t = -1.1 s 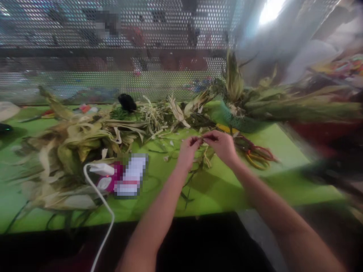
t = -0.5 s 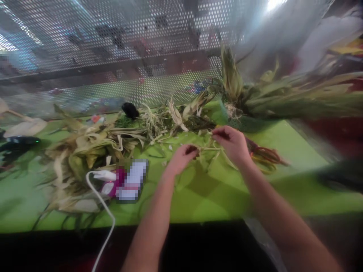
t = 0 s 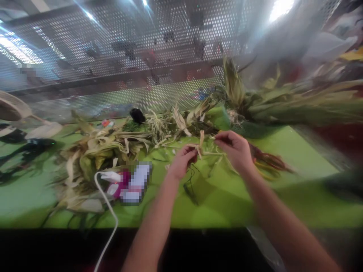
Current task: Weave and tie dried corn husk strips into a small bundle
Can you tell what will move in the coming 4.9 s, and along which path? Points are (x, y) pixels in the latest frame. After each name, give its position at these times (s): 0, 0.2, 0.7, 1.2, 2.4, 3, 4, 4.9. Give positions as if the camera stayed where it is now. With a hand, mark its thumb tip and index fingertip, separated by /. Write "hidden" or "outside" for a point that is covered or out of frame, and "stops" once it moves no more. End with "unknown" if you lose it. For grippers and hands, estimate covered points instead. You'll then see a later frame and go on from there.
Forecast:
right hand: (215, 141)/(215, 139) (213, 142)/(214, 140) (204, 149)/(205, 147) (203, 150)/(206, 149) (205, 151)/(207, 151) (206, 152)/(208, 152) (202, 152)/(207, 148) (202, 149)/(206, 150)

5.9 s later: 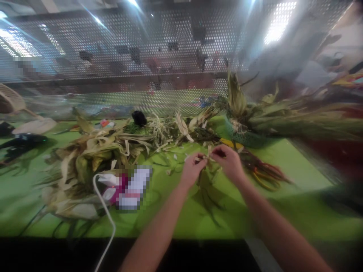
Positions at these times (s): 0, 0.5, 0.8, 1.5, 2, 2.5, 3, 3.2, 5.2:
small bundle of corn husk strips: (207, 157) (207, 157) (207, 157) (202, 155) (199, 154) (198, 154) (207, 158) (207, 158) (186, 152)
left hand: (208, 159)/(206, 159) (208, 156)/(207, 158) (209, 156)/(207, 159) (202, 154)/(201, 154) (198, 153)/(196, 154) (199, 152)/(197, 154) (210, 160)/(208, 160) (211, 161)/(208, 161) (187, 147)/(186, 148)
right hand: (210, 154)/(212, 154) (210, 155)/(212, 157) (209, 156)/(211, 158) (204, 157)/(208, 152) (199, 162)/(202, 163) (202, 162)/(202, 158) (210, 156)/(212, 157) (210, 155)/(211, 156) unknown

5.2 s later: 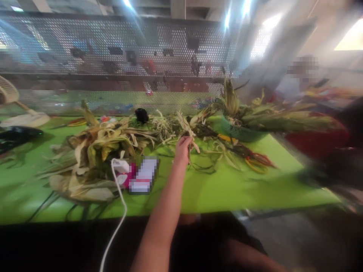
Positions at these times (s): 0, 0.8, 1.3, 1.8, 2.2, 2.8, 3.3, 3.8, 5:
small bundle of corn husk strips: (191, 143) (201, 143) (195, 140) (197, 141) (200, 141) (207, 143) stops
left hand: (192, 138)/(190, 140) (201, 142)/(199, 142) (195, 141)/(195, 142) (196, 142)/(197, 143) (201, 142)/(200, 143) (207, 144)/(206, 145) (209, 148)/(208, 147) (205, 144)/(204, 145) (207, 145)/(205, 146)

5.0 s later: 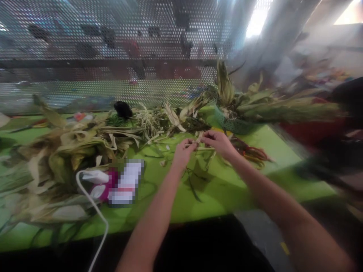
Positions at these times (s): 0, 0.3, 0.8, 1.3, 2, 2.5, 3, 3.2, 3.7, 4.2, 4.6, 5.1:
small bundle of corn husk strips: (197, 143) (185, 140) (177, 137) (154, 140) (197, 142) (176, 142) (176, 141) (177, 141) (185, 143) (187, 143) (187, 144) (194, 151)
left hand: (197, 143)/(196, 144) (186, 138)/(184, 139) (175, 132)/(174, 134) (152, 134)/(150, 136) (197, 144)/(195, 142) (176, 140)/(174, 140) (176, 140)/(175, 141) (177, 141)/(176, 140) (185, 144)/(183, 144) (187, 143)/(185, 145) (186, 144)/(185, 144) (196, 153)/(196, 153)
right hand: (202, 138)/(203, 139) (217, 157)/(212, 158) (199, 146)/(194, 143) (193, 145)/(193, 146) (204, 127)/(204, 125) (228, 109)/(228, 108) (237, 103)/(237, 99) (242, 102)/(241, 98) (198, 134)/(196, 129) (187, 140)/(190, 140) (193, 146)/(192, 146) (194, 144)/(195, 144)

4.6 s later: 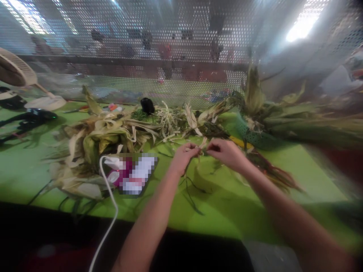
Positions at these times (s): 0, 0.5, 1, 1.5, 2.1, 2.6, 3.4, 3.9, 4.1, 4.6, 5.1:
small bundle of corn husk strips: (202, 150) (208, 158) (201, 150) (209, 157) (199, 146) (198, 148) (194, 148) (200, 146) (191, 144) (194, 150) (205, 158)
left hand: (201, 149)/(199, 149) (210, 161)/(209, 160) (202, 149)/(199, 150) (210, 159)/(209, 158) (198, 147)/(195, 148) (197, 147)/(196, 147) (191, 149)/(194, 147) (199, 148)/(198, 146) (193, 143)/(191, 143) (199, 149)/(199, 148) (204, 158)/(206, 157)
right hand: (208, 152)/(207, 153) (209, 151)/(211, 152) (206, 152)/(203, 156) (209, 150)/(211, 150) (204, 154)/(203, 158) (204, 151)/(205, 153) (206, 151)/(208, 154) (210, 145)/(210, 147) (205, 154)/(206, 156) (197, 160)/(199, 164) (211, 141)/(213, 143)

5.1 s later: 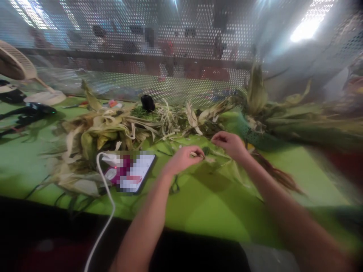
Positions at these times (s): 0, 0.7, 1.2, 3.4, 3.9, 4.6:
small bundle of corn husk strips: (205, 157) (207, 158) (193, 144) (194, 146) (193, 146) (198, 149)
scissors with red and yellow handles: (280, 178) (280, 178) (280, 178) (230, 169) (234, 168) (252, 173)
left hand: (203, 158)/(205, 157) (205, 160)/(206, 158) (193, 143)/(191, 140) (196, 147)/(195, 143) (195, 145)/(193, 142) (200, 149)/(199, 144)
right hand: (211, 141)/(213, 142) (212, 140)/(215, 142) (208, 149)/(209, 150) (232, 173)/(230, 162) (238, 172)/(236, 167) (239, 164)/(231, 156)

